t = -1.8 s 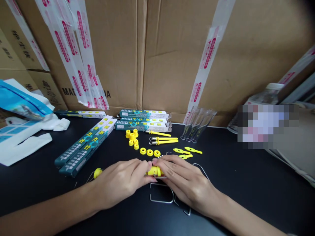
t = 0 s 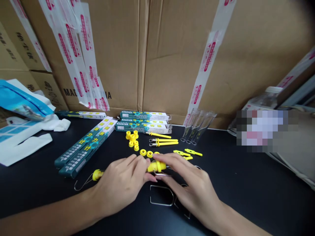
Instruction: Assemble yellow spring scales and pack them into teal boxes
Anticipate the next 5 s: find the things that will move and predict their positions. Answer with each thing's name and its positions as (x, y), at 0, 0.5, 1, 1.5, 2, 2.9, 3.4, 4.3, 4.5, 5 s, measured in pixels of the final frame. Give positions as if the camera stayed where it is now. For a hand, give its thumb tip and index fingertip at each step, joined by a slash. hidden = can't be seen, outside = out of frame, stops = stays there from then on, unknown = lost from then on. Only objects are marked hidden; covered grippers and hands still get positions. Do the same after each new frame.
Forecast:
yellow spring scale: (130, 170) (128, 170) (131, 170) (135, 177) (131, 179) (132, 180) (137, 169) stops
left hand: (154, 173)/(148, 169) (153, 174)/(149, 168) (156, 177)/(149, 170) (163, 183)/(154, 175) (160, 182)/(148, 182) (153, 177)/(149, 178) (157, 172)/(152, 165) (151, 169)/(149, 160) (153, 172)/(150, 163) (149, 169)/(150, 162)
right hand: (162, 173)/(154, 157) (160, 170)/(155, 157) (162, 173)/(163, 171) (165, 157)/(169, 177) (164, 156)/(172, 182) (164, 159)/(167, 182) (171, 161)/(170, 178) (164, 171)/(161, 172) (165, 171)/(161, 170) (159, 173)/(164, 165)

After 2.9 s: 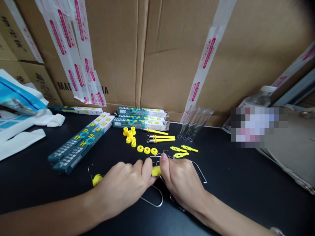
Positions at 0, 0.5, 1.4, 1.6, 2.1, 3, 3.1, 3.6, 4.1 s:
yellow spring scale: (129, 176) (134, 164) (131, 163) (132, 166) (131, 164) (132, 168) stops
left hand: (150, 172)/(146, 173) (154, 167)/(149, 160) (148, 164)/(147, 156) (150, 167)/(147, 159) (146, 165)/(147, 157) (152, 172)/(147, 158) stops
right hand: (162, 155)/(164, 176) (168, 156)/(167, 173) (161, 166)/(158, 167) (162, 166)/(158, 165) (156, 168)/(161, 160) (167, 170)/(165, 169) (170, 171)/(166, 174) (165, 163)/(173, 180) (167, 168)/(167, 174)

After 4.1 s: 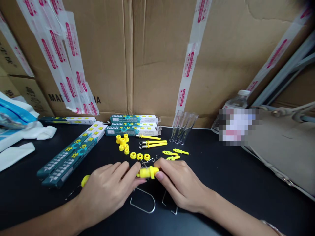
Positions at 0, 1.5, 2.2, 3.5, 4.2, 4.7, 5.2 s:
yellow spring scale: (123, 177) (170, 156) (149, 145) (145, 141) (153, 146) (158, 159) (157, 162)
left hand: (142, 178)/(139, 167) (137, 170)/(136, 169) (107, 141)/(112, 146) (120, 141)/(118, 146) (127, 158)/(123, 160) (131, 180)/(128, 181) (134, 187)/(129, 188)
right hand: (157, 173)/(158, 180) (190, 128)/(198, 141) unknown

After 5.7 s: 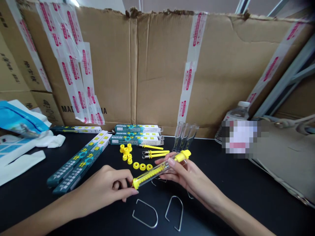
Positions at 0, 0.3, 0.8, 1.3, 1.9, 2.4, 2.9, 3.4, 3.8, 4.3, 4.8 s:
yellow spring scale: (160, 169) (160, 167) (169, 159) (170, 158) (180, 170) (184, 189) (180, 189) (183, 189) (182, 191) (184, 192) (185, 194)
teal and white box: (137, 128) (137, 128) (137, 128) (138, 128) (119, 124) (126, 152) (128, 159) (130, 159) (128, 158) (128, 155) (127, 154)
left hand: (138, 191)/(132, 194) (140, 190)/(133, 192) (136, 142)/(134, 144) (138, 128)/(139, 123) (123, 111)/(124, 118) (120, 137)/(124, 134) (120, 145)/(129, 142) (120, 147)/(128, 145) (121, 146)/(128, 144) (119, 144)/(126, 138) (123, 147)/(127, 142)
right hand: (170, 156)/(165, 160) (168, 155)/(160, 154) (180, 150)/(175, 147) (182, 149)/(176, 146) (179, 147)/(175, 149) (171, 157)/(162, 156) (154, 193)/(152, 187) (158, 187)/(159, 183) (156, 194)/(164, 188) (159, 187)/(168, 190) (159, 191)/(169, 190)

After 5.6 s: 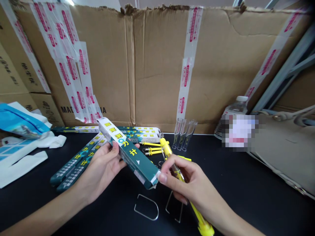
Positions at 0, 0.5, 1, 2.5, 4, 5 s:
yellow spring scale: (183, 184) (180, 180) (177, 182) (210, 130) (209, 133) (201, 135)
teal and white box: (127, 151) (130, 156) (126, 151) (133, 145) (132, 149) (131, 144)
left hand: (125, 145)/(127, 138) (125, 146)/(132, 141) (123, 142)/(142, 142) (121, 154)/(115, 143) (117, 153)/(113, 145) (116, 150)/(113, 142)
right hand: (156, 180)/(164, 179) (153, 188)/(153, 174) (147, 193)/(151, 182) (213, 127)/(213, 125) (207, 131)/(211, 126) (199, 133)/(202, 131)

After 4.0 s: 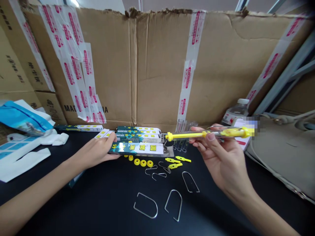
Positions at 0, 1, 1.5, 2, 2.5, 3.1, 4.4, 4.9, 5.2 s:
yellow spring scale: (209, 134) (201, 136) (205, 138) (212, 138) (204, 140) (201, 140) (170, 153) (169, 149) (170, 150)
teal and white box: (133, 149) (132, 144) (133, 147) (131, 142) (131, 144) (132, 143) (133, 148) stops
right hand: (207, 133)/(211, 128) (199, 134)/(202, 132) (202, 136)/(206, 134) (207, 134)/(211, 132) (197, 136)/(203, 135) (195, 137)/(199, 135) (173, 151)/(168, 138) (175, 149)/(174, 148) (175, 150)/(172, 146)

